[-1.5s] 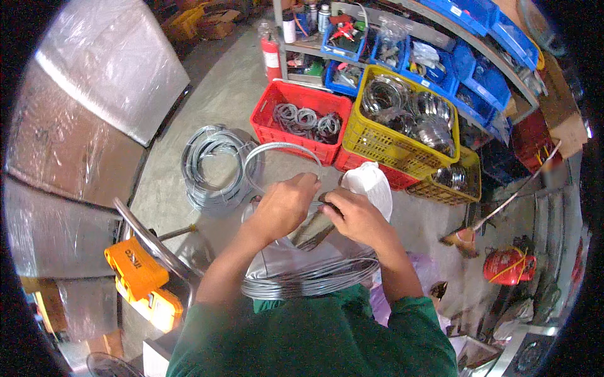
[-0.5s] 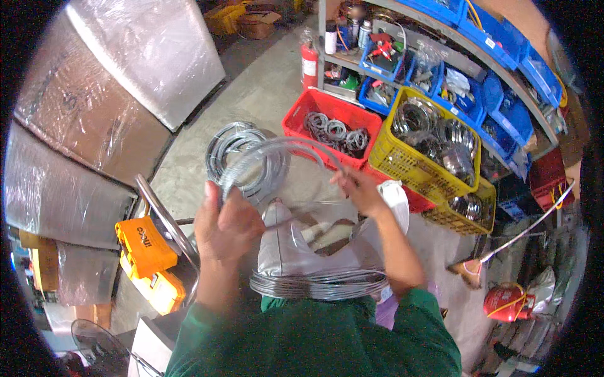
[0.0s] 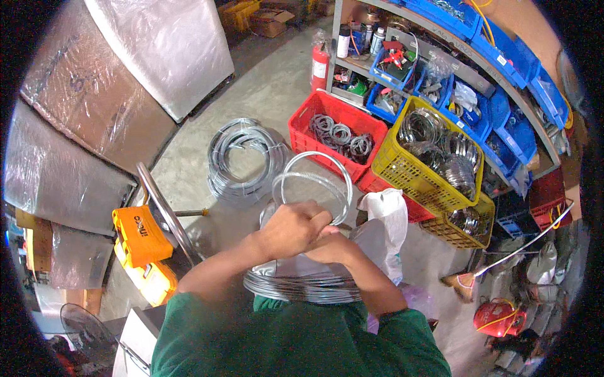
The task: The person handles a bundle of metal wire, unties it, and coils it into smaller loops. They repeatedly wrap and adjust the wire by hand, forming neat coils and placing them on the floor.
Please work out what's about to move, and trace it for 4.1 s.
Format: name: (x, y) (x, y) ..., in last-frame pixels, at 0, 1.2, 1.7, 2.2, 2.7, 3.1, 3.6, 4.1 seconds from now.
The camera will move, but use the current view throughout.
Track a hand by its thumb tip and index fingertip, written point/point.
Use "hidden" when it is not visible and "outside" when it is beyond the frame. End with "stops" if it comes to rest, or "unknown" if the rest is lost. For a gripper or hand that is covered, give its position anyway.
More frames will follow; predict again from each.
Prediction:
silver wire strands (small coil): (314, 187) (279, 192) (306, 216) (270, 199) (280, 181) (308, 204) (305, 202) (235, 184)
left hand: (331, 233)/(319, 223) (315, 225)/(292, 227) (244, 198)/(244, 242) (213, 183)/(217, 222) (219, 177)/(221, 217) (266, 195)/(268, 229) (275, 196)/(283, 219) (192, 177)/(196, 203)
right hand: (297, 247)/(296, 244) (348, 222)/(353, 210) (376, 188)/(377, 186) (354, 192)/(354, 197) (363, 181)/(357, 191) (333, 189)/(319, 191) (309, 228)/(298, 218) (395, 218)/(399, 216)

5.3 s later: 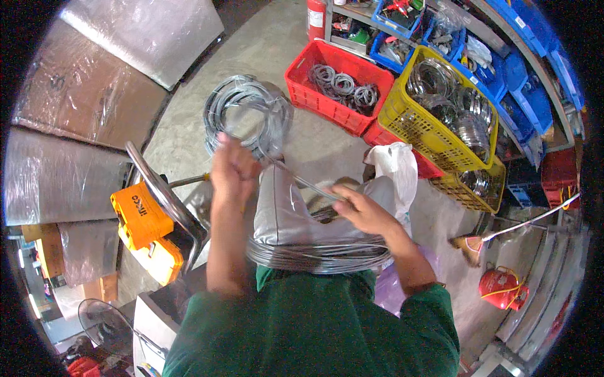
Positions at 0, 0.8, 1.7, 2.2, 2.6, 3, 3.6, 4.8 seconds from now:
silver wire strands (small coil): (261, 143) (290, 142) (270, 148) (295, 157) (299, 182) (309, 188) (316, 196) (320, 217)
left hand: (219, 134)/(232, 163) (233, 143)/(240, 171) (206, 136)/(235, 146) (256, 139)/(277, 159) (267, 152)/(279, 176) (280, 165)/(299, 182) (300, 195)/(308, 216) (277, 181)/(270, 214)
right hand: (335, 204)/(329, 199) (339, 158)/(325, 150) (292, 203)/(273, 185) (289, 161)/(289, 158) (308, 162)/(302, 156) (323, 145)/(317, 144) (405, 99)/(388, 100) (333, 176)/(330, 174)

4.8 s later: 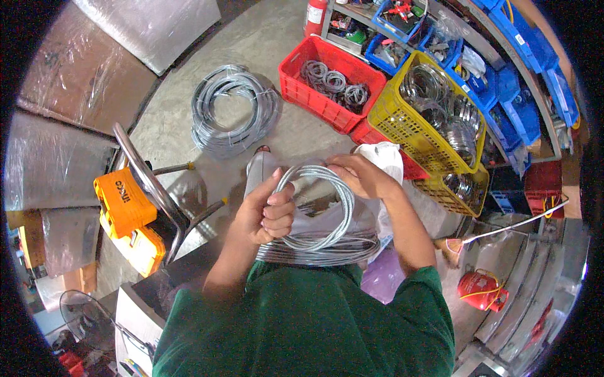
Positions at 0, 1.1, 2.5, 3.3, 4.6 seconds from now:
silver wire strands (small coil): (314, 207) (312, 180) (302, 173) (303, 171) hidden
left hand: (274, 169)/(266, 201) (284, 155)/(287, 182) (258, 163)/(263, 191) (261, 159)/(274, 182) (285, 243)/(286, 241)
right hand: (328, 167)/(325, 166) (323, 185)/(322, 179) (340, 180)/(326, 176) (342, 166)/(329, 166) (316, 229)/(312, 224)

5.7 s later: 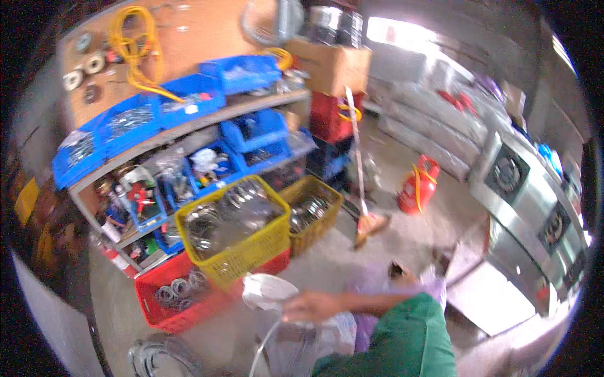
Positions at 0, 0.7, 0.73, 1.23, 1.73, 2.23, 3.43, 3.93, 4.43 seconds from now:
silver wire strands (small coil): (264, 341) (183, 265) (166, 281) (198, 326) (204, 369) outside outside outside outside
left hand: outside outside outside outside outside outside/(212, 376) outside outside outside
right hand: (287, 325)/(290, 324) (235, 216)/(237, 199) (228, 228)/(229, 213) (182, 288)/(175, 278) (223, 344)/(225, 337) (222, 376)/(209, 367) outside/(217, 376) outside (202, 372)/(197, 371)

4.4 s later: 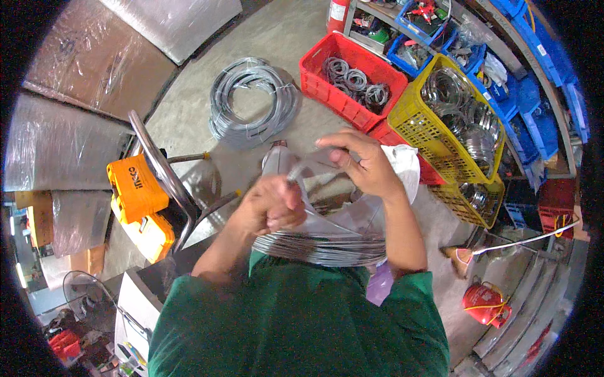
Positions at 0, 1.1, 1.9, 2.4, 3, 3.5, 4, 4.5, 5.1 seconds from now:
silver wire strands (small coil): (307, 168) (260, 177) (268, 179) (256, 185) (172, 122) (272, 101) (315, 78) (284, 63) outside
left hand: (282, 187)/(286, 206) (310, 182)/(310, 180) (314, 183)/(311, 164) (305, 199)/(293, 207) (74, 162)/(95, 186) (332, 93)/(341, 111) (339, 110)/(297, 155) (269, 36)/(260, 80) unknown
right hand: (332, 156)/(324, 146) (319, 180)/(322, 164) (296, 163)/(307, 169) (336, 164)/(335, 152) (286, 133)/(292, 130) (310, 205)/(310, 196) (354, 118)/(380, 36) (306, 52)/(301, 46) (303, 93)/(287, 86)

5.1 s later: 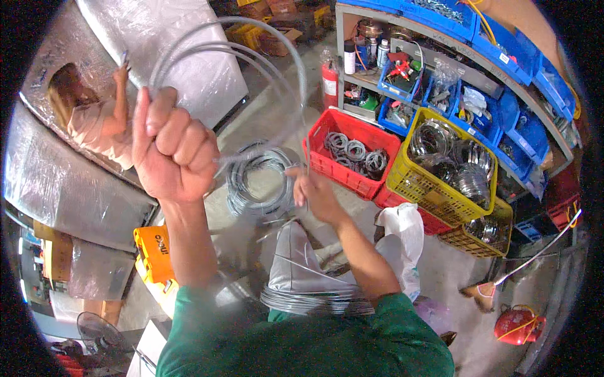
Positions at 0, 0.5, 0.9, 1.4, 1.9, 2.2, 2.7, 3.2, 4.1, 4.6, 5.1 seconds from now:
silver wire strands (small coil): (231, 90) (285, 161) (282, 176) (293, 220) (313, 227) (317, 224) (307, 223) (318, 207) (302, 202) (302, 201) (303, 210)
left hand: (146, 95)/(158, 136) (313, 206)/(298, 200) (309, 215)/(295, 215) (255, 210)/(243, 230) (247, 209)/(247, 241) (264, 208)/(263, 236) (267, 206)/(267, 226) (291, 207)/(294, 227) (252, 199)/(259, 224) (261, 204)/(274, 224) (271, 212)/(288, 225)
right hand: (297, 180)/(286, 174) (309, 228)/(311, 222) (343, 215)/(346, 201) (366, 217)/(381, 205) (371, 187)/(365, 197) (369, 179)/(357, 194) (340, 192)/(333, 202) (334, 220)/(322, 224) (362, 220)/(364, 223) (327, 226)/(319, 230) (318, 238)/(304, 242)

